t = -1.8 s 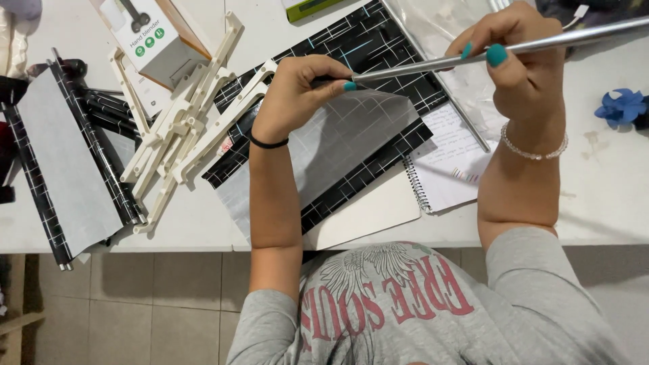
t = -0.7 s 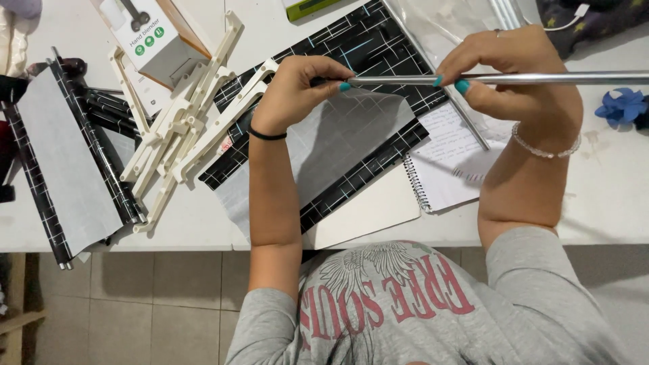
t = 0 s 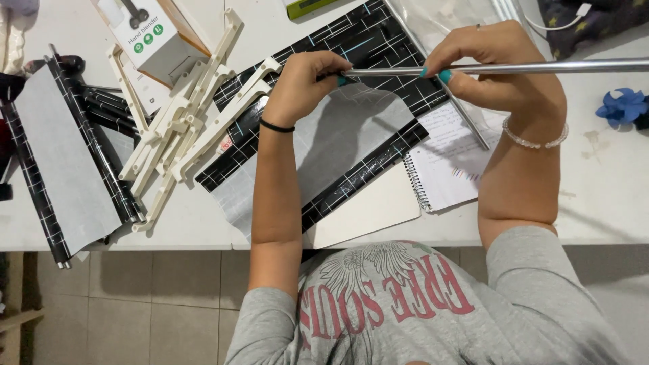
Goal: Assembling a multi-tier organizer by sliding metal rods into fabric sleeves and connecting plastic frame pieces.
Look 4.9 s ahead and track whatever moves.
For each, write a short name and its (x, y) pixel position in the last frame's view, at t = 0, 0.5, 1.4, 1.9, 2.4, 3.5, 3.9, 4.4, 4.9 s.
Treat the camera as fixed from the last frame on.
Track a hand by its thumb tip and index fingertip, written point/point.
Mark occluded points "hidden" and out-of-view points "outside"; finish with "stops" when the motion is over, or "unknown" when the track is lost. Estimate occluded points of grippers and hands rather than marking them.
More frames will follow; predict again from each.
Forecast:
silver metal rod: (497, 69) (497, 69) (494, 67) (494, 65) (491, 66) (492, 62) (491, 67) (491, 92) (494, 62)
left hand: (336, 78)/(351, 70) (336, 78)/(352, 71) (325, 78)/(346, 67) (337, 72)/(344, 71) (327, 71)/(341, 70) (325, 69)/(344, 62) (323, 72)/(340, 65) (331, 66)/(339, 56) (336, 66)/(345, 59)
right hand: (449, 71)/(430, 72) (444, 73)/(425, 72) (433, 75)/(414, 73) (425, 77)/(406, 76) (428, 74)/(408, 72) (411, 71)/(398, 70) (411, 70)/(397, 68) (411, 82)/(393, 78) (426, 67)/(410, 63)

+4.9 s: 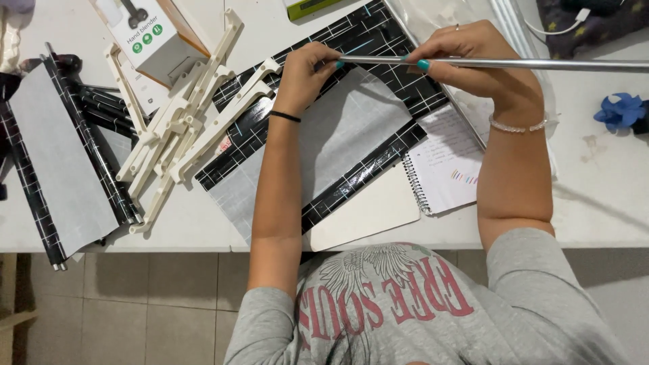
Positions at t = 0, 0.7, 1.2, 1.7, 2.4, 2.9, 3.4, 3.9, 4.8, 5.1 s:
silver metal rod: (493, 63) (492, 60) (492, 64) (497, 61) (499, 3) (493, 102) (487, 113) (485, 105) (484, 86) (486, 64)
black and grey fabric sleeve: (312, 151) (312, 151) (312, 152) (313, 153) (307, 155) (310, 186) stops
left hand: (336, 65)/(344, 58) (332, 66)/(342, 58) (333, 67)/(344, 56) (363, 70)/(339, 49) (362, 61)/(355, 43) (336, 132)/(336, 106) (334, 139)/(336, 111) (335, 139)/(341, 116) (350, 134)/(348, 116) (358, 119)/(353, 105)
right hand: (426, 67)/(410, 63) (425, 66)/(408, 61) (417, 70)/(402, 68) (434, 50)/(419, 41) (516, 5)/(494, 2) (551, 112)/(516, 99) (534, 135)/(489, 118) (510, 118)/(479, 109) (461, 112)/(435, 102) (398, 109)/(383, 100)

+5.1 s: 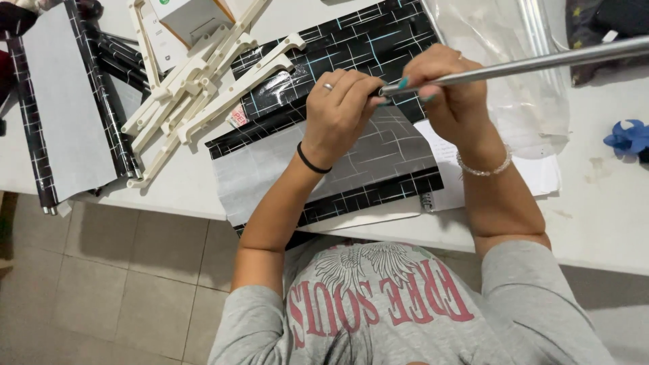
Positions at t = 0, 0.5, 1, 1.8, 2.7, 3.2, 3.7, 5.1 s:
silver metal rod: (512, 68) hidden hidden (298, 97) (289, 134) stops
silver metal rod: (436, 32) (436, 32) (436, 32) (436, 32) (436, 32) (445, 65) (500, 63) (470, 151)
black and grey fabric sleeve: (324, 162) (300, 162) (311, 156) (304, 145) (297, 152) (295, 151) (286, 154) (279, 172)
left hand: (383, 97)/(378, 85) (404, 95)/(389, 92) (407, 63)/(389, 62) (395, 53)/(383, 46) (410, 181)/(400, 155) (385, 169)/(387, 170) (371, 141)/(373, 130) (343, 178)/(350, 163)

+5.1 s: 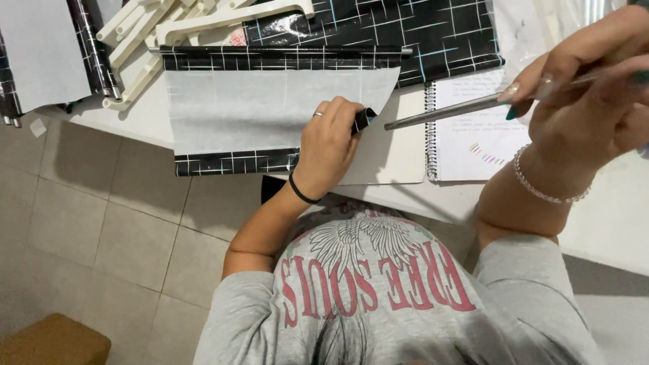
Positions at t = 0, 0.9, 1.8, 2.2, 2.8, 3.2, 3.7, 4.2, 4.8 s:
silver metal rod: (537, 92) (521, 97) (544, 93) (363, 68) (365, 184) (375, 183) (377, 181) (378, 184) (381, 190)
black and grey fabric sleeve: (278, 109) (289, 115) (290, 113) (290, 114) (291, 119) (293, 117) stops
left hand: (348, 128)/(360, 110) (375, 151)/(371, 130) (365, 128)/(376, 118) (368, 124)/(378, 126) (375, 119)/(388, 129) (365, 118)/(382, 133) (366, 120)/(383, 134) (374, 132)/(385, 134) (375, 138)/(386, 134)
right hand: (648, 67)/(548, 88) (646, 69)/(557, 90) (580, 36)/(568, 33) (388, 122)/(390, 112) (378, 124)/(384, 136) (381, 127)/(386, 140) (380, 133)/(385, 142) (380, 134)/(385, 142) (378, 139)/(382, 143)

